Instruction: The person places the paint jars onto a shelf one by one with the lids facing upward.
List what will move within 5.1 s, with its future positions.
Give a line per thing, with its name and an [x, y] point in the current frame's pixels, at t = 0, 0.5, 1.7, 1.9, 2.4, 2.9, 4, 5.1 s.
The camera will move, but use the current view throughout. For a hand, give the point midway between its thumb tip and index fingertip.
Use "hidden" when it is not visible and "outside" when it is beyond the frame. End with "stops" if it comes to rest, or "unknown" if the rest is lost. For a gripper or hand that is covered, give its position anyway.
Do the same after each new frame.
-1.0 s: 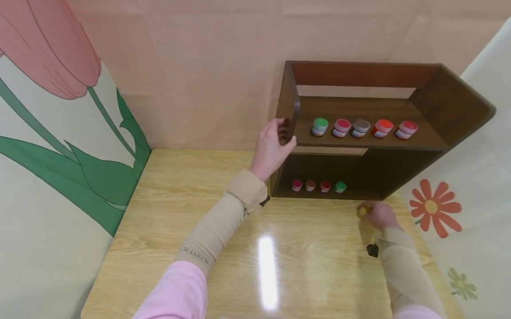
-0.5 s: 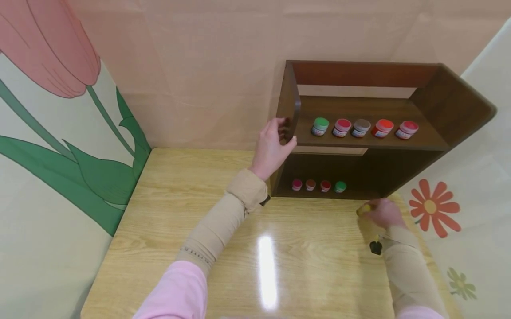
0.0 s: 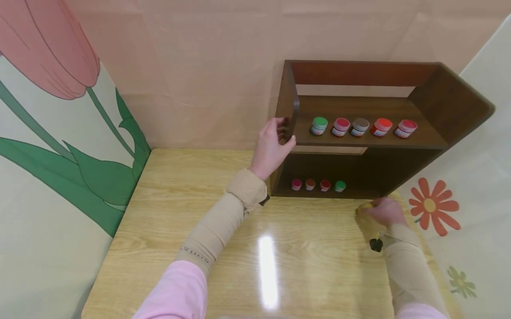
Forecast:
small paint jar with yellow lid: [368, 207] [369, 201] [362, 182] [362, 181] [359, 186] [356, 188] stops
right hand: [377, 211] [381, 205] [373, 182] [372, 184] [371, 185] [369, 186] [368, 188] [368, 174]

